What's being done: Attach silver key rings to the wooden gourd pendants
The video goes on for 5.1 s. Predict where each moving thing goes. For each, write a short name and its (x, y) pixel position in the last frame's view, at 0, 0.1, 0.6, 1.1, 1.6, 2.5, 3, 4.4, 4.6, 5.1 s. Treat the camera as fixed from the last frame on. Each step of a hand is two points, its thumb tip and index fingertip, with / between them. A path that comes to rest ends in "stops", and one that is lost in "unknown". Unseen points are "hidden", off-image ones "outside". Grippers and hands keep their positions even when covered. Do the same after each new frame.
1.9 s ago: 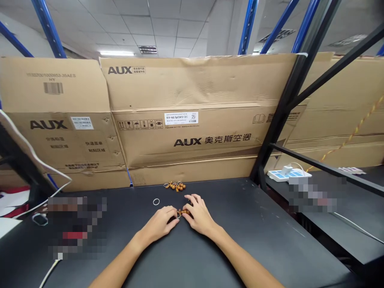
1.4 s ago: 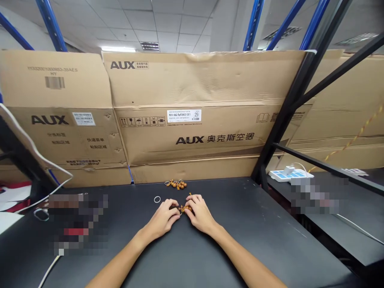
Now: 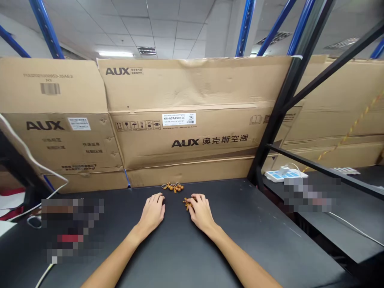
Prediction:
wooden gourd pendant: (170, 187) (170, 187) (179, 216) (180, 213) stops
silver key ring: (164, 186) (165, 190) (175, 209) (173, 210) hidden hidden hidden hidden hidden hidden
left hand: (163, 204)/(166, 200) (165, 200)/(167, 194) (174, 218)/(179, 212) (173, 217)/(179, 215) (173, 215)/(173, 219) stops
right hand: (191, 205)/(187, 202) (191, 205)/(188, 204) (181, 213)/(181, 206) (181, 215)/(182, 215) (183, 211)/(183, 212) (183, 211)/(183, 211) (181, 214)/(180, 214) (178, 217)/(178, 218) (180, 214)/(178, 216) (182, 213)/(181, 215)

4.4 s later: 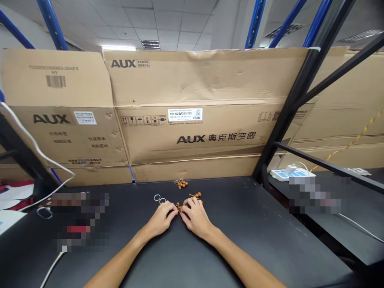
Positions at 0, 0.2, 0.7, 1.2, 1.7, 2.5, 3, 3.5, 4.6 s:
wooden gourd pendant: (179, 208) (180, 209) (181, 208) (179, 207) (180, 212) (181, 210) (181, 209) (189, 204) (192, 201)
silver key ring: (176, 182) (176, 182) (176, 182) (176, 182) (176, 182) (176, 182) (176, 182) (176, 182) (179, 190)
left hand: (178, 210)/(177, 216) (177, 209)/(177, 215) (178, 210)/(177, 216) (178, 212)/(177, 217) (179, 215)/(178, 220) (178, 214)/(179, 217) (178, 214)/(180, 217) (177, 212)/(178, 216) (183, 202)/(184, 194)
right hand: (182, 212)/(181, 214) (184, 210)/(182, 212) (185, 209)/(184, 211) (185, 212)/(185, 213) (183, 214)/(181, 212) (185, 210)/(184, 211) (185, 209)/(184, 211) (190, 203)/(189, 206) (193, 200)/(192, 200)

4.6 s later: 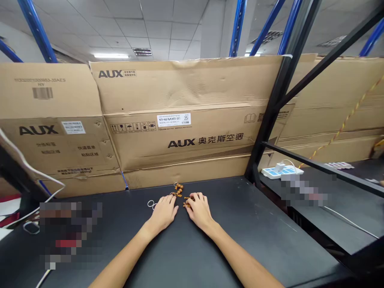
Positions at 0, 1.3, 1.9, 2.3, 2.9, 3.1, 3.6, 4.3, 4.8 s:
wooden gourd pendant: (179, 193) (176, 216) (176, 216) (176, 215) (182, 206) (184, 208) hidden hidden hidden
wooden gourd pendant: (180, 186) (180, 186) (180, 186) (180, 186) (180, 186) (180, 186) (180, 186) (179, 210) (175, 217)
silver key ring: (173, 194) hidden hidden hidden (168, 212) (165, 209) (164, 206) (161, 202) (161, 202)
silver key ring: hidden (175, 186) (175, 186) (175, 186) (175, 186) (175, 186) (175, 186) (174, 213) hidden
left hand: (177, 206)/(179, 198) (174, 220)/(175, 222) (174, 221)/(175, 221) (174, 221)/(175, 221) (169, 214)/(169, 216) (165, 210)/(164, 214) (172, 199)/(176, 193) (172, 223)/(177, 212) (174, 221)/(175, 220)
right hand: (188, 204)/(186, 204) (180, 217)/(178, 219) (180, 216)/(178, 217) (181, 213)/(180, 215) (185, 206)/(184, 208) (184, 209)/(181, 208) (186, 205)/(184, 207) (181, 212)/(176, 207) (179, 216)/(177, 217)

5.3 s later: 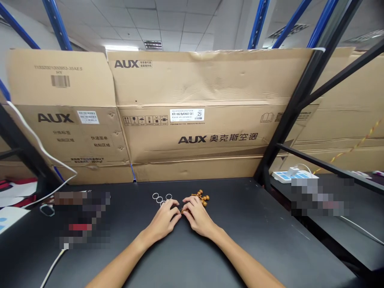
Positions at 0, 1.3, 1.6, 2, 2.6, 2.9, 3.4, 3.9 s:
wooden gourd pendant: (183, 212) (182, 213) (183, 212) (181, 213) (190, 207) (192, 203) hidden hidden
silver key ring: hidden hidden hidden hidden (169, 207) (166, 204) (162, 198) (162, 198)
left hand: (180, 215)/(180, 217) (180, 216)/(181, 219) (179, 214)/(181, 217) (179, 216)/(182, 220) (171, 207)/(173, 204) (169, 205)/(172, 199) (177, 214)/(180, 202) (179, 216)/(177, 201)
right hand: (186, 211)/(184, 212) (185, 212)/(183, 214) (186, 210)/(184, 212) (185, 213)/(183, 215) (191, 203)/(189, 201) (191, 205)/(189, 198) (189, 206)/(185, 198) (185, 214)/(184, 199)

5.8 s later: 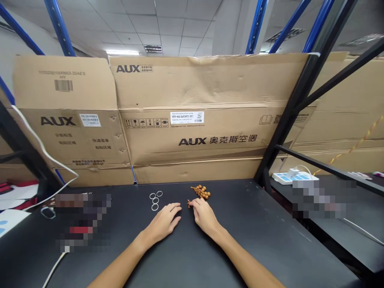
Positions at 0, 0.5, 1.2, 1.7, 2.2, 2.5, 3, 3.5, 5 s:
wooden gourd pendant: (190, 204) (186, 208) (185, 209) (186, 211) (185, 211) (185, 212) (185, 213) (181, 214) (184, 210)
silver key ring: (171, 205) (179, 211) (179, 210) hidden hidden hidden hidden hidden hidden
left hand: (179, 217)/(183, 210) (178, 212)/(179, 213) (179, 212)/(178, 216) (178, 211)/(179, 215) (178, 208)/(177, 218) (178, 208)/(177, 219) (178, 209)/(178, 219) (178, 208)/(177, 220) (178, 212)/(180, 219)
right hand: (195, 207)/(188, 207) (190, 210)/(187, 208) (189, 211)/(185, 209) (187, 212)/(184, 211) (186, 212)/(182, 210) (185, 212)/(182, 211) (184, 214)/(180, 210) (183, 215)/(178, 215) (186, 210)/(184, 210)

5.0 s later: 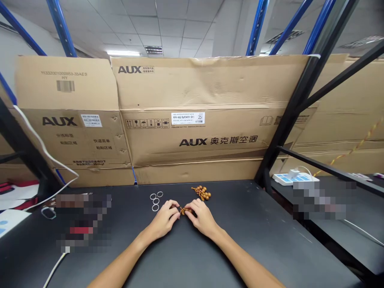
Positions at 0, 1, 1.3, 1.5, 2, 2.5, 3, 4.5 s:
wooden gourd pendant: (185, 211) (186, 210) (186, 211) (185, 212) (185, 211) (187, 213) (180, 183) (180, 183)
silver key ring: hidden (181, 213) (182, 214) (180, 214) (182, 215) (179, 214) (174, 184) (174, 184)
left hand: (179, 213)/(181, 220) (179, 215)/(181, 219) (181, 217)/(182, 221) (181, 218)/(179, 221) (180, 217)/(181, 221) (181, 217)/(180, 219) (180, 218)/(180, 205) (180, 216)/(179, 208)
right hand: (187, 211)/(185, 211) (188, 209)/(187, 209) (189, 209)/(188, 209) (188, 211)/(186, 211) (189, 208)/(187, 209) (188, 212)/(191, 218) (185, 217)/(184, 203) (200, 202)/(198, 196)

